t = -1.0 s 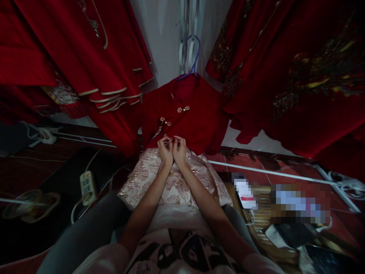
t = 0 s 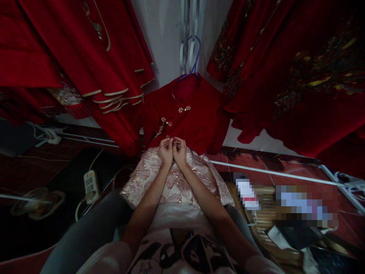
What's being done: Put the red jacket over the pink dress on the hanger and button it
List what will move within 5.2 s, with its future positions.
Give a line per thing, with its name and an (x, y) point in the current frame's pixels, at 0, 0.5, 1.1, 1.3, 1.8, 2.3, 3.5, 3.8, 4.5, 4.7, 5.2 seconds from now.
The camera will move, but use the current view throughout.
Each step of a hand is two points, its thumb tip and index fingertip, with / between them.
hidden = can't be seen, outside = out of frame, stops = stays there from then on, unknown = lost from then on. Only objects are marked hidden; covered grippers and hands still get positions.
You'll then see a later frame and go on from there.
left hand: (172, 140)/(170, 139) (171, 140)/(169, 140) (171, 140)/(169, 140) (171, 140)/(169, 140) (169, 137)/(172, 138) (168, 120)/(170, 120) (169, 122)/(168, 121) (174, 117)/(176, 119) (186, 113)/(188, 110) (186, 113)/(187, 111) (186, 109)/(184, 108)
right hand: (176, 145)/(175, 138) (175, 145)/(174, 139) (176, 145)/(174, 138) (176, 145)/(174, 139) (175, 147)/(178, 142) (177, 147)/(179, 143) (176, 147)/(179, 143) (178, 147)/(181, 146) stops

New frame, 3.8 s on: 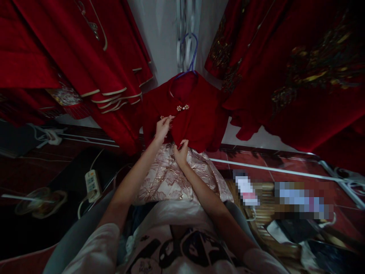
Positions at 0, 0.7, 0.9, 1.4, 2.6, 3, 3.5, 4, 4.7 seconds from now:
red jacket: (184, 114) (185, 115) (185, 116) (185, 116) (181, 105) (149, 136) stops
pink brocade dress: (175, 177) (175, 177) (175, 177) (175, 177) (178, 159) (179, 157) (180, 157) (179, 166) (177, 162)
left hand: (172, 115)/(175, 118) (185, 111)/(186, 108) (184, 112)/(186, 110) (184, 107)/(182, 106) unknown
right hand: (177, 146)/(181, 144) (177, 146)/(181, 143) (177, 146)/(180, 143) (175, 145)/(181, 142) (227, 90)/(228, 101) (229, 94)/(228, 101) (240, 97)/(240, 102) (218, 111)/(219, 113) (246, 106)/(245, 106)

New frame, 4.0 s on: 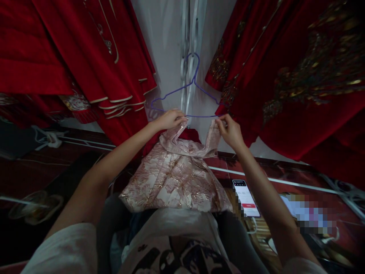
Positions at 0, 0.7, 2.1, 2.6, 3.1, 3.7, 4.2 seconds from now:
red jacket: (153, 142) (153, 142) (153, 142) (153, 142) (150, 143) (146, 123) (156, 116)
pink brocade dress: (180, 171) (178, 168) (179, 164) stops
left hand: (185, 120)/(183, 122) (190, 127)/(189, 130) (151, 110)/(152, 112) (152, 104)/(155, 106) (160, 137)/(159, 133) (162, 92)/(159, 90) (170, 84)/(166, 86)
right hand: (218, 121)/(218, 122) (243, 117)/(243, 117) (222, 98)/(222, 97) (222, 101)/(222, 99) (221, 100)/(222, 99) (224, 99)/(224, 97) (209, 111)/(213, 114)

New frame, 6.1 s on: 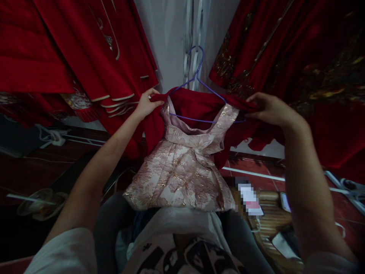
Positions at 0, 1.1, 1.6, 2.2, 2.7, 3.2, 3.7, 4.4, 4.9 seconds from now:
red jacket: (188, 109) (189, 116) (189, 116) (189, 116) (190, 117) (189, 118) (189, 120) stops
left hand: (163, 103)/(159, 97) (182, 121)/(182, 114) (183, 121)/(183, 119) (187, 122)/(186, 120) (189, 119)/(190, 119) (195, 146)/(196, 131) (204, 144)/(196, 150) (187, 132)/(186, 132) (175, 131)/(174, 130)
right hand: (246, 115)/(248, 104) (183, 118)/(188, 113) (188, 118)/(191, 116) (188, 119)/(188, 114) (188, 124)/(189, 110) (196, 131)/(198, 128) (202, 126)/(206, 121) (203, 122)/(202, 121) (179, 133)/(181, 129)

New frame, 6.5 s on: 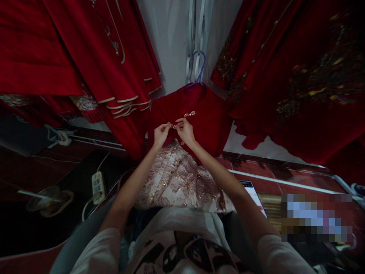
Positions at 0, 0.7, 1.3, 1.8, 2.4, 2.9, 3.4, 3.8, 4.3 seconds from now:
left hand: (170, 126)/(171, 125) (171, 126)/(171, 126) (166, 144)/(160, 143) (169, 141)/(167, 139) (175, 145)/(176, 142) (176, 143)/(174, 141) stops
right hand: (177, 127)/(176, 123) (176, 126)/(175, 123) (184, 144)/(185, 141) (185, 147)/(185, 145) (189, 140)/(191, 136) (181, 135)/(181, 132) (178, 138)/(178, 134) stops

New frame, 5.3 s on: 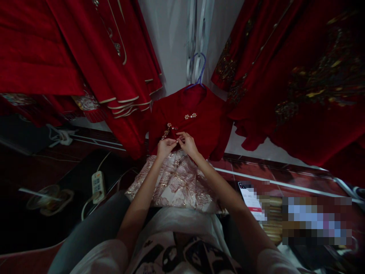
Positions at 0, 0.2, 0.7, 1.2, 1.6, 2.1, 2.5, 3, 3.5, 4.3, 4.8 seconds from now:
red jacket: (190, 123) (190, 123) (190, 123) (190, 123) (190, 123) (191, 123) (190, 123) (191, 124) (192, 124) (192, 110) (195, 116)
left hand: (177, 144)/(176, 142) (173, 145)/(172, 140) (176, 145)/(175, 142) (178, 144)/(175, 143) (178, 142)/(176, 142) (171, 129)/(174, 129) (173, 128)/(175, 128) (192, 121)/(192, 117) (194, 118)/(194, 118) (153, 105)/(153, 98) (154, 121)/(155, 119)
right hand: (179, 140)/(176, 135) (182, 141)/(180, 138) (187, 140)/(184, 138) (180, 144)/(180, 142) (180, 145)/(181, 143) (185, 150)/(184, 148) (186, 151)/(184, 149) (197, 155)/(193, 153) (191, 148)/(189, 146) (212, 107)/(221, 104) (225, 101)/(228, 111)

